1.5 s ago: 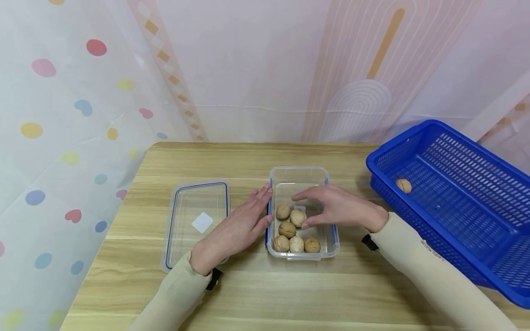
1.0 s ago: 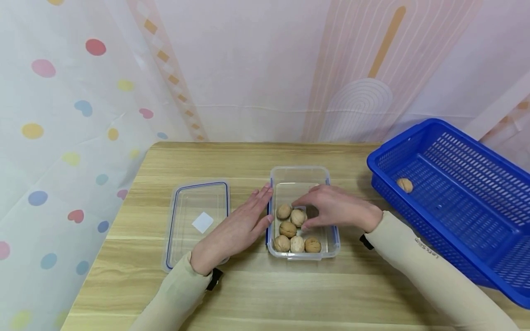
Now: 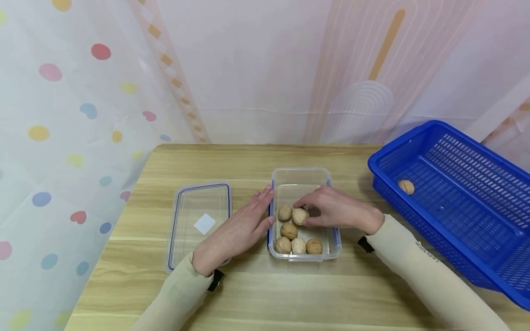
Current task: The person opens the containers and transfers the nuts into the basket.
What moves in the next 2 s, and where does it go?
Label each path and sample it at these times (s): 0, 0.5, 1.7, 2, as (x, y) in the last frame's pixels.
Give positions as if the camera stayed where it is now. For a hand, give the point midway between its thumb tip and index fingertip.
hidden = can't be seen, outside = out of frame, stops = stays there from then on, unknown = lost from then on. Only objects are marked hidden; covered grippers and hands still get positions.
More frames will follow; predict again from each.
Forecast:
pale walnut: (300, 216) (303, 212) (332, 187) (353, 169)
right hand: (286, 215) (289, 211) (321, 187) (340, 169)

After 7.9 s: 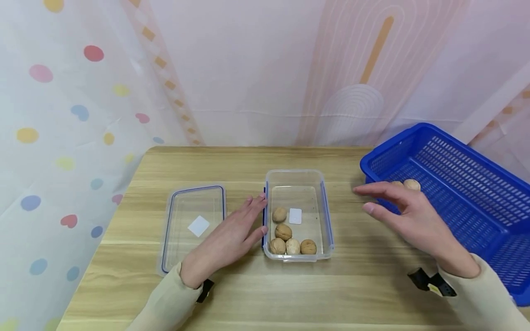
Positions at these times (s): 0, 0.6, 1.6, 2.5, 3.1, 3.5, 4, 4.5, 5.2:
tan walnut: (279, 214) (279, 214) (279, 214) (279, 215) (281, 211) (287, 205) (299, 203) (324, 202) (373, 197)
right hand: (346, 197) (300, 203) (266, 204) (264, 210) (266, 208) (273, 202) (286, 201) (311, 200) (358, 197)

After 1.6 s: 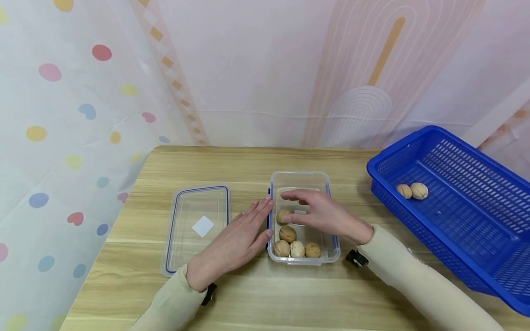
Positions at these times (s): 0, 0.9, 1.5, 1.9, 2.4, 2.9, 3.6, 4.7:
tan walnut: (283, 216) (283, 217) (285, 213) (291, 206) (304, 205) (330, 205) (380, 201) (453, 204)
right hand: (270, 205) (269, 211) (270, 209) (277, 203) (291, 203) (316, 203) (364, 201) (439, 198)

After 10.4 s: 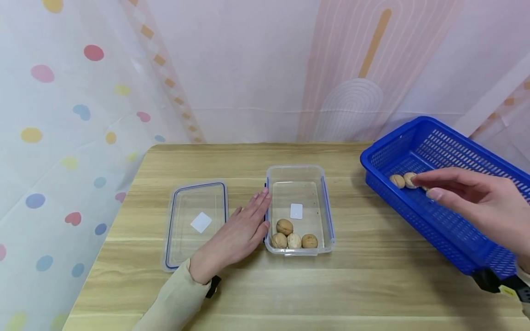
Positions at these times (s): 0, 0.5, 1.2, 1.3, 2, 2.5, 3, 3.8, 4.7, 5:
right hand: (408, 183) (369, 195) (313, 204) (306, 206) (278, 214) (269, 218) (268, 223) (269, 224) (274, 218) (277, 217)

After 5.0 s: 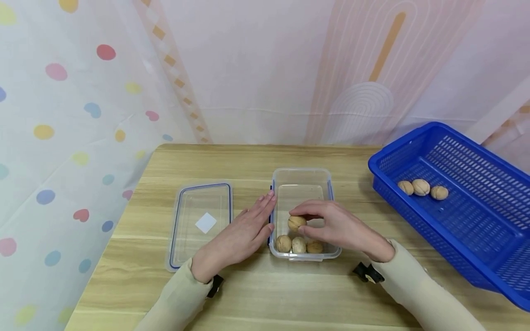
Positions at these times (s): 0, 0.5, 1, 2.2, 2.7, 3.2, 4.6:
golden brown walnut: (297, 223) (308, 220) (328, 220) (401, 220) (441, 209) (461, 195) (469, 180)
right hand: (281, 220) (292, 216) (312, 215) (386, 217) (425, 203) (445, 187) (454, 176)

